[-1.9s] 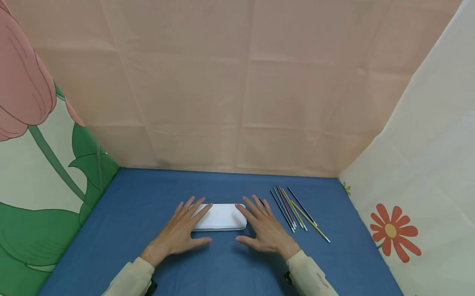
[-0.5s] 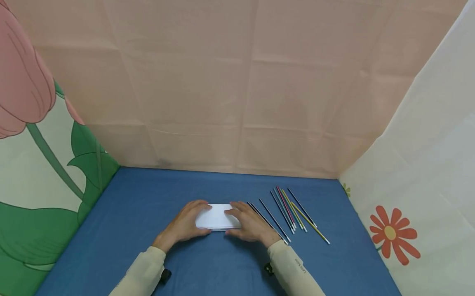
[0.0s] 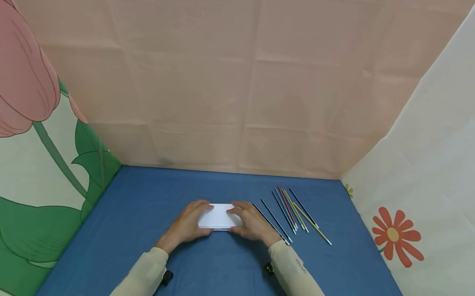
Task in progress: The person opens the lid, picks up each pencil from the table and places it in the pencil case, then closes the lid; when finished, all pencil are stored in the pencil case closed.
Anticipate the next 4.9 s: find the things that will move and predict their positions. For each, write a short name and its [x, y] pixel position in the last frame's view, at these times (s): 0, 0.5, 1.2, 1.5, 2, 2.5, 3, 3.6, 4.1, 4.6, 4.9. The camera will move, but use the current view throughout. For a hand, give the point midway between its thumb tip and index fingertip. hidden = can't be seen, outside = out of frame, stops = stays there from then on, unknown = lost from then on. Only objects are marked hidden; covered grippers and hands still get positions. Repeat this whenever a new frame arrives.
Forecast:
white hinged pencil case: [219, 217] [219, 217] [219, 216] [218, 215] [218, 216] [218, 214] [218, 211] [218, 206] stops
left hand: [210, 219] [210, 219] [209, 218] [204, 218] [202, 216] [199, 211] [197, 210] [197, 211] [196, 215] stops
right hand: [224, 221] [225, 221] [226, 220] [226, 218] [229, 209] [238, 200] [241, 194] [235, 200] [234, 205] [232, 216] [232, 216]

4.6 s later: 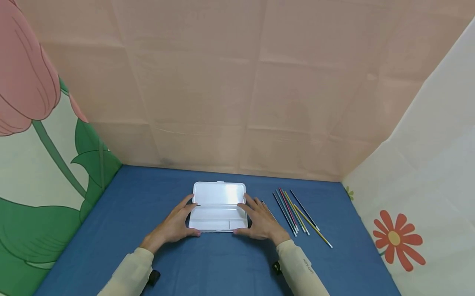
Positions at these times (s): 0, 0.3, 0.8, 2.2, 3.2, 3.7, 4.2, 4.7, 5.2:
thin dark pencil: hidden hidden hidden [268, 224] [264, 226] [265, 229] [271, 222] [251, 218] [235, 217]
right hand: [232, 217] [232, 217] [233, 218] [263, 221] [266, 234] [268, 234] [272, 230] [259, 224] [243, 218]

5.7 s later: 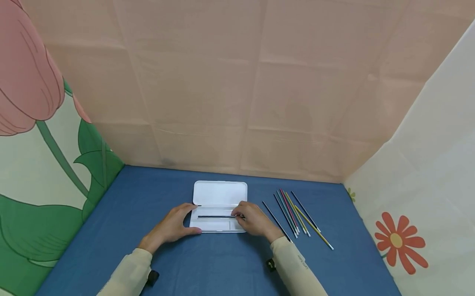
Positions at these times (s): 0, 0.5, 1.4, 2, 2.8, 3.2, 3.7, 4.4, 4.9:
right hand: [231, 216] [225, 216] [223, 219] [227, 219] [244, 221] [257, 224] [269, 227] [268, 232] [269, 232]

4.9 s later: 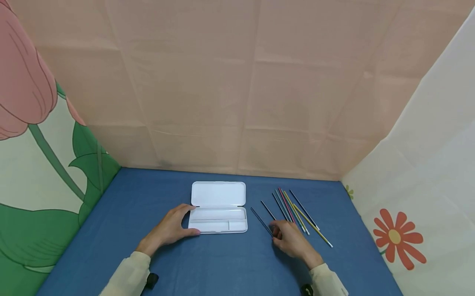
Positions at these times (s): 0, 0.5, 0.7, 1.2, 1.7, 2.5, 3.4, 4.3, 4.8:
thin dark pencil: [268, 229] [270, 227] [267, 225] [258, 220] [249, 217] [226, 213] [216, 217] stops
right hand: [268, 232] [271, 231] [269, 230] [262, 225] [254, 221] [232, 216] [222, 216] stops

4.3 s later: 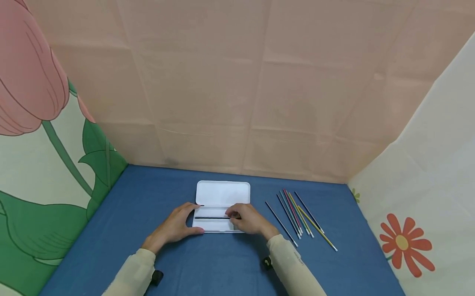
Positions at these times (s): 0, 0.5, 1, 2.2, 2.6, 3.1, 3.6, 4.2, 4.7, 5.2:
thin dark blue pencil: [281, 224] [281, 224] [281, 224] [281, 224] [281, 224] [282, 224] [277, 227] [277, 227] [275, 221] [264, 218]
right hand: [225, 217] [225, 218] [233, 220] [269, 225] [274, 224] [276, 227] [276, 230] [277, 232] [277, 227] [267, 223]

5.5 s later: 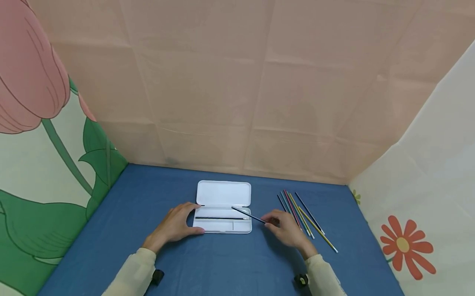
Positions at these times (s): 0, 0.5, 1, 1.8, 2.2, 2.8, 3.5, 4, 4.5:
thin dark blue pencil: [257, 219] [244, 216] [231, 213] [222, 215] stops
right hand: [260, 223] [249, 221] [238, 217] [228, 215] [227, 215] [227, 215] [234, 215] [247, 215] [265, 217]

